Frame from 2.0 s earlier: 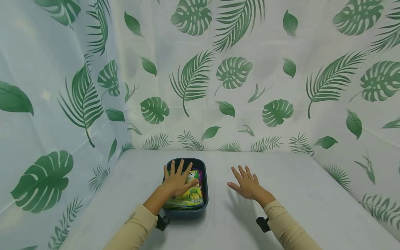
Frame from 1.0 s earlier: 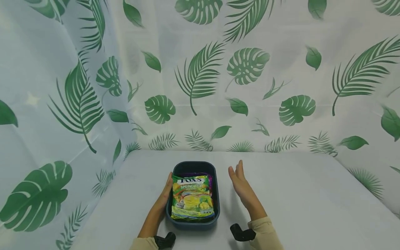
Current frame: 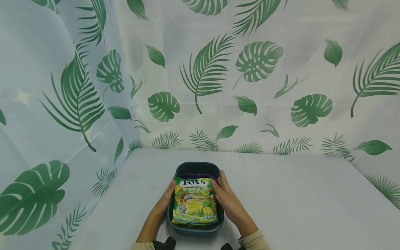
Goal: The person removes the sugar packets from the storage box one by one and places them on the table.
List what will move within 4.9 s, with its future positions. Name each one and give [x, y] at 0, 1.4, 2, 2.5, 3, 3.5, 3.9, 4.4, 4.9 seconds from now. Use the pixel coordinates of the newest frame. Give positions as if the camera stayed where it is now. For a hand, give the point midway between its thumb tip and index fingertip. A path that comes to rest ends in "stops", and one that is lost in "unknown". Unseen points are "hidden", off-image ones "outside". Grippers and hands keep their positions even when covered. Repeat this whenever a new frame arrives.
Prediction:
green Fox's Spring Tea candy packet: [194, 201] [192, 200] [190, 200] [191, 199] [191, 199] [192, 198] [193, 197] [199, 191] [220, 183]
right hand: [224, 174] [208, 183] [206, 188] [207, 192] [209, 194] [211, 193] [212, 191] [219, 186] [239, 178]

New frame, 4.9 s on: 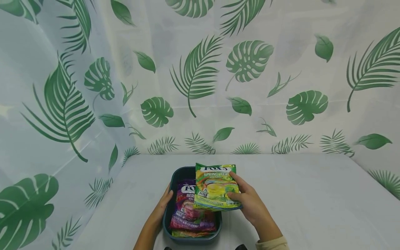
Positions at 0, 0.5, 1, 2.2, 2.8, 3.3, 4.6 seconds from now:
green Fox's Spring Tea candy packet: [216, 187] [236, 185] [244, 189] [243, 201] stops
right hand: [235, 181] [253, 180] [260, 184] [258, 193] [255, 197] [256, 199] [259, 196]

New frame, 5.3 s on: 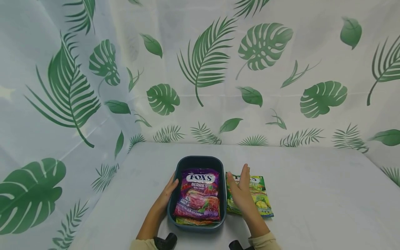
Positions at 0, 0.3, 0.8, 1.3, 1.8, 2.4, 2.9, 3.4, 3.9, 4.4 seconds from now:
purple Fox's Berries candy packet: [199, 195] [199, 195] [199, 195] [199, 195] [198, 195] [195, 194] [194, 193] [195, 192] [197, 194] [208, 187]
right hand: [245, 167] [235, 167] [226, 170] [220, 176] [220, 179] [212, 182] [211, 185] [213, 187] [216, 186] [226, 178]

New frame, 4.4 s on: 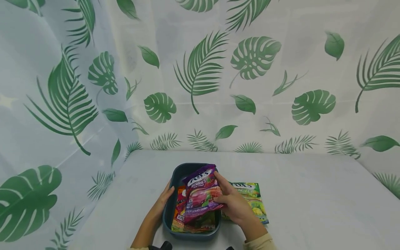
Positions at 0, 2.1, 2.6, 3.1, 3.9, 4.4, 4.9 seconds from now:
purple Fox's Berries candy packet: [203, 193] [287, 186] [290, 191] [293, 195] [293, 198] stops
right hand: [220, 183] [309, 181] unknown

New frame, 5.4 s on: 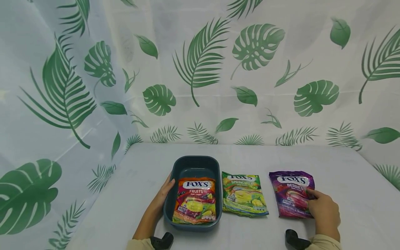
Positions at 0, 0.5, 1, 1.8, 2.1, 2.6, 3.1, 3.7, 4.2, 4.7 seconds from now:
right hand: [317, 195] [317, 197] [312, 188] [280, 168] [251, 165] [214, 176] [210, 181] [213, 181] [211, 181] [206, 182]

